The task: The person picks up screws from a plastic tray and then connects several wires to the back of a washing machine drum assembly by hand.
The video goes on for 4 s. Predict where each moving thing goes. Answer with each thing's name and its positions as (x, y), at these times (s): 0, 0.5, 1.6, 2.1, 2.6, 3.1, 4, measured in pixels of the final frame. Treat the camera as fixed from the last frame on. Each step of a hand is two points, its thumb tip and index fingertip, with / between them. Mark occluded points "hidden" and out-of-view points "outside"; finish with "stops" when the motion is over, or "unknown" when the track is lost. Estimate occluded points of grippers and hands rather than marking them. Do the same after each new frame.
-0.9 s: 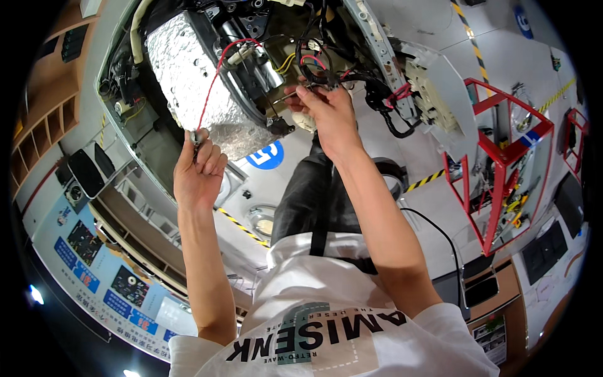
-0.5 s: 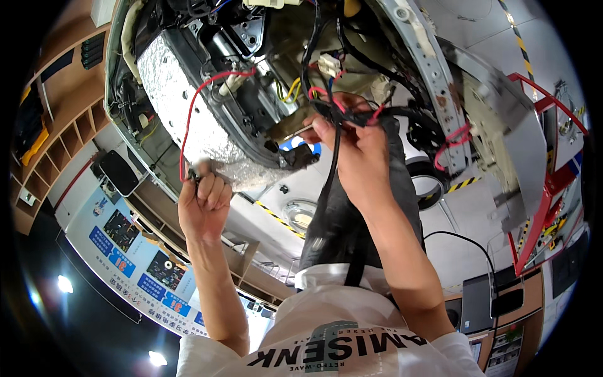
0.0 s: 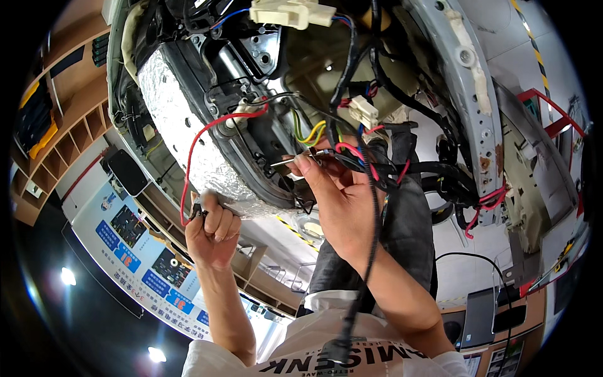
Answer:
metal test probe with black lead: (301, 158) (301, 159) (293, 163) (288, 157) (289, 155) (289, 151) (326, 167)
red test wire with clip: (200, 134) (213, 139) stops
right hand: (301, 161)/(310, 159) (296, 166)/(299, 149) (288, 169)/(287, 159) (276, 163)/(277, 162) (281, 162)/(278, 160) (279, 161)/(282, 160) (341, 165)/(358, 173)

